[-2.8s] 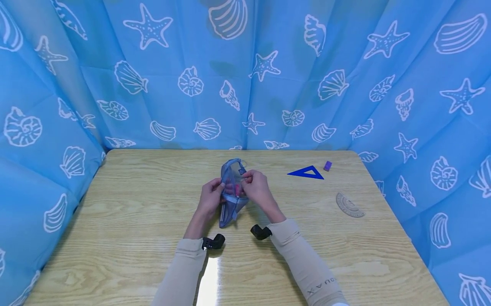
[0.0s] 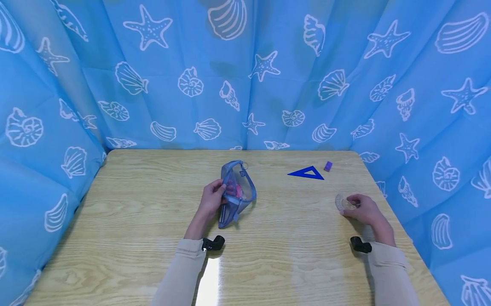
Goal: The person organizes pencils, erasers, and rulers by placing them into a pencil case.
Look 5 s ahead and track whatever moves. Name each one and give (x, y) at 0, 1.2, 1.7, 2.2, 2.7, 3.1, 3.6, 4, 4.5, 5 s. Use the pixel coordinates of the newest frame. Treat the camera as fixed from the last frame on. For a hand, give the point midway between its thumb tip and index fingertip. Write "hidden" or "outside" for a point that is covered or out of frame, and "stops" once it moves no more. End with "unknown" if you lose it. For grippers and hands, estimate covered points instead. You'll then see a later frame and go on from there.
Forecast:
clear plastic protractor: (346, 204) (332, 205) (306, 199) (280, 181) (251, 177) (238, 181) (232, 188) hidden hidden hidden
right hand: (345, 203) (335, 198) (311, 189) (284, 175) (257, 172) (248, 176) (242, 180) (258, 177) (278, 179) (293, 178)

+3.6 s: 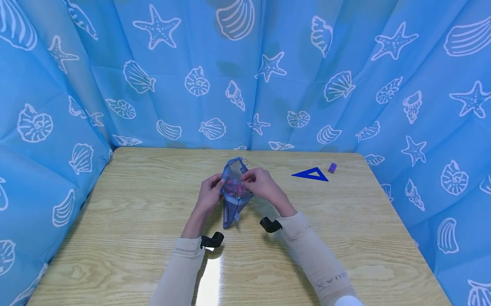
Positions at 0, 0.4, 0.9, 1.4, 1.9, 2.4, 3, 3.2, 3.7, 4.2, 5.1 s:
blue triangular set square: (312, 174) (312, 174) (312, 174) (312, 174) (312, 174) (311, 173) (307, 174) (306, 174) (307, 172) (308, 175) (270, 183)
right hand: (246, 180) (262, 178) (282, 180) (297, 179) (310, 177) (317, 173) (315, 174) (316, 173) (317, 175) (315, 172) (279, 181)

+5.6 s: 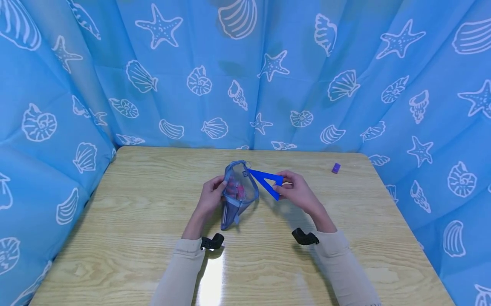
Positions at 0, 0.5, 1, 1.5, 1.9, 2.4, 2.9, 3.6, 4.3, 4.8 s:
blue triangular set square: (267, 181) (246, 186) (243, 188) (234, 200) (234, 200) (234, 200) hidden hidden hidden hidden
right hand: (276, 180) (255, 181) (248, 180) (252, 183) (282, 183) (315, 182) (333, 175) (340, 171) (334, 168) (333, 167)

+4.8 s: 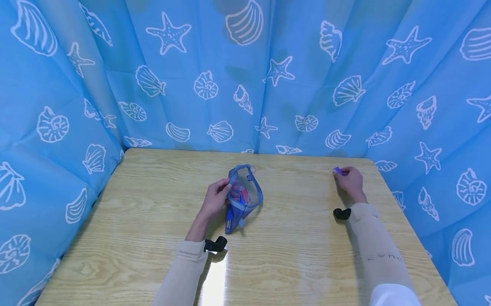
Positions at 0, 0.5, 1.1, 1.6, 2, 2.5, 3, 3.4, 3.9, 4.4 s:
purple eraser: (339, 171) (336, 173) (317, 178) (300, 183) (281, 189) (258, 186) (245, 190) (247, 193) (247, 193) hidden
left hand: (238, 182) (238, 181) (237, 182) (237, 182) (238, 183) (238, 182) (237, 182) (237, 183) (244, 182) (264, 201)
right hand: (338, 171) (334, 172) (316, 177) (299, 183) (281, 189) (259, 187) (248, 188) (255, 189) (280, 190) (304, 187)

